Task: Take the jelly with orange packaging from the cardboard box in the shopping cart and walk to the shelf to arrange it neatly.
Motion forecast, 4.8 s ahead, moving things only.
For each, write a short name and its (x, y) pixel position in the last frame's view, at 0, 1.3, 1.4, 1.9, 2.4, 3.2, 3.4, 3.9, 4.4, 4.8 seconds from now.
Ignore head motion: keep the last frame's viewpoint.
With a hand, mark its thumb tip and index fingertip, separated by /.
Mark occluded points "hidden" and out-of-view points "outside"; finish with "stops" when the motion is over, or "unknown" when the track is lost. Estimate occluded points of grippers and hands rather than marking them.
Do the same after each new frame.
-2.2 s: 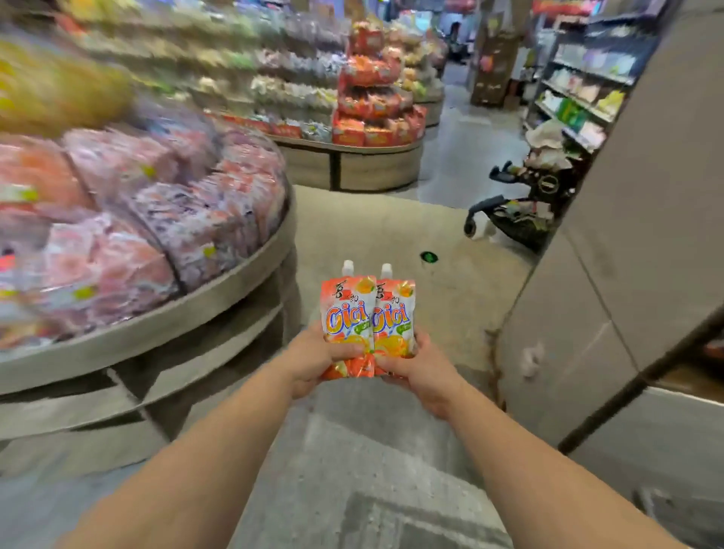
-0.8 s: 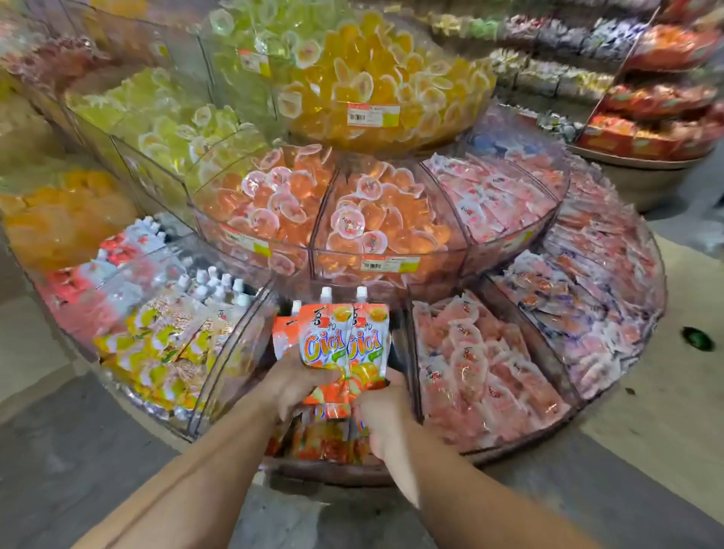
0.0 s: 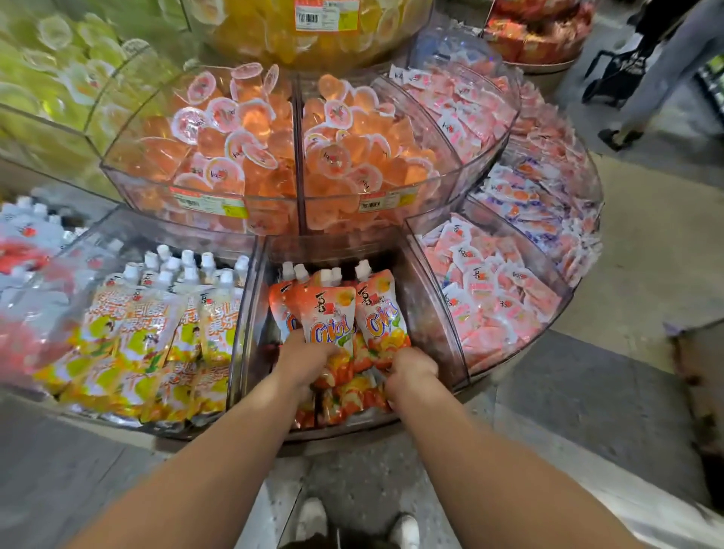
orange jelly pouch: (380, 317) (363, 304) stops
left hand: (339, 350)/(331, 338) (473, 326)/(443, 293) (588, 363)/(545, 320) outside outside outside outside outside outside outside
right hand: (386, 337)/(394, 345) (517, 324)/(513, 297) (619, 380)/(606, 343) outside outside outside outside outside outside outside

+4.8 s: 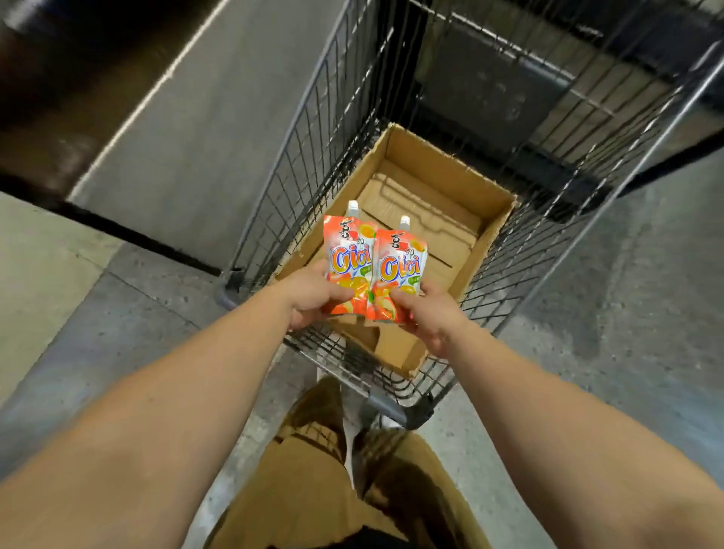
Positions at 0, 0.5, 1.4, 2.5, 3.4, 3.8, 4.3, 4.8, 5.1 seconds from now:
orange jelly pouch: (350, 264) outside hidden hidden hidden hidden hidden hidden hidden
orange jelly pouch: (398, 274) outside hidden hidden outside hidden hidden hidden hidden
left hand: (354, 297)/(358, 276) outside unknown
right hand: (390, 293)/(396, 282) outside/(91, 529) unknown

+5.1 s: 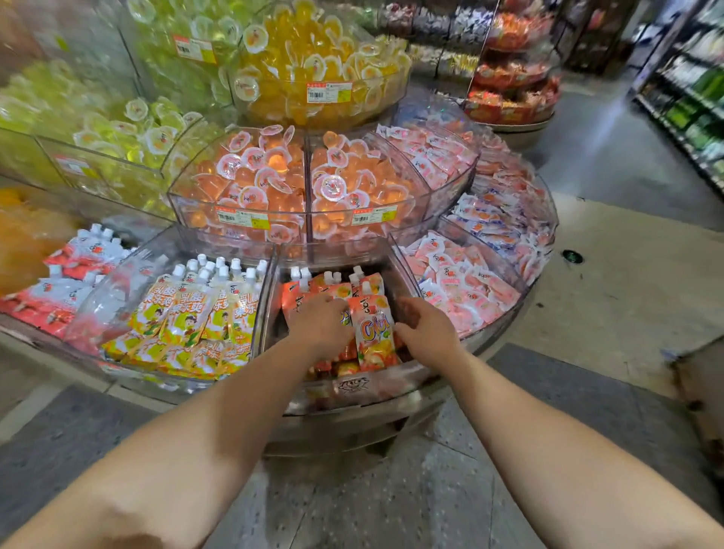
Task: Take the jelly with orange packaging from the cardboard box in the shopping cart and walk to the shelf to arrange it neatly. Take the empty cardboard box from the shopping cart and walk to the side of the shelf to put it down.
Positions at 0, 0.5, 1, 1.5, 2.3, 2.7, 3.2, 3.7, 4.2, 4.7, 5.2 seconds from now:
left hand: (354, 325)/(345, 304) (722, 454)/(671, 397) outside outside outside outside outside outside outside unknown
right hand: (394, 324)/(399, 299) outside outside outside outside outside outside outside outside unknown

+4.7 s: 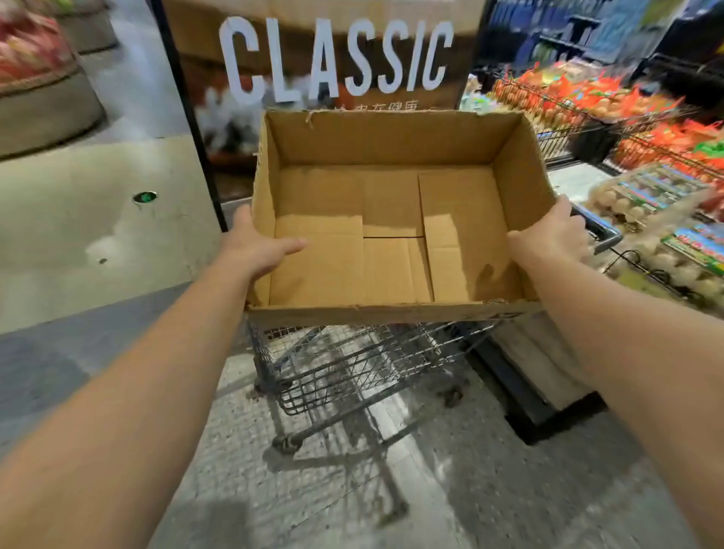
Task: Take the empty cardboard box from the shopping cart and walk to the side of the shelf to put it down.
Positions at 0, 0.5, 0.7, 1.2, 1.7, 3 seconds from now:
shallow open cardboard box: (396, 221) outside outside outside outside outside
left hand: (308, 235)/(258, 208) outside/(647, 269) outside outside outside outside
right hand: (513, 233)/(559, 206) outside unknown

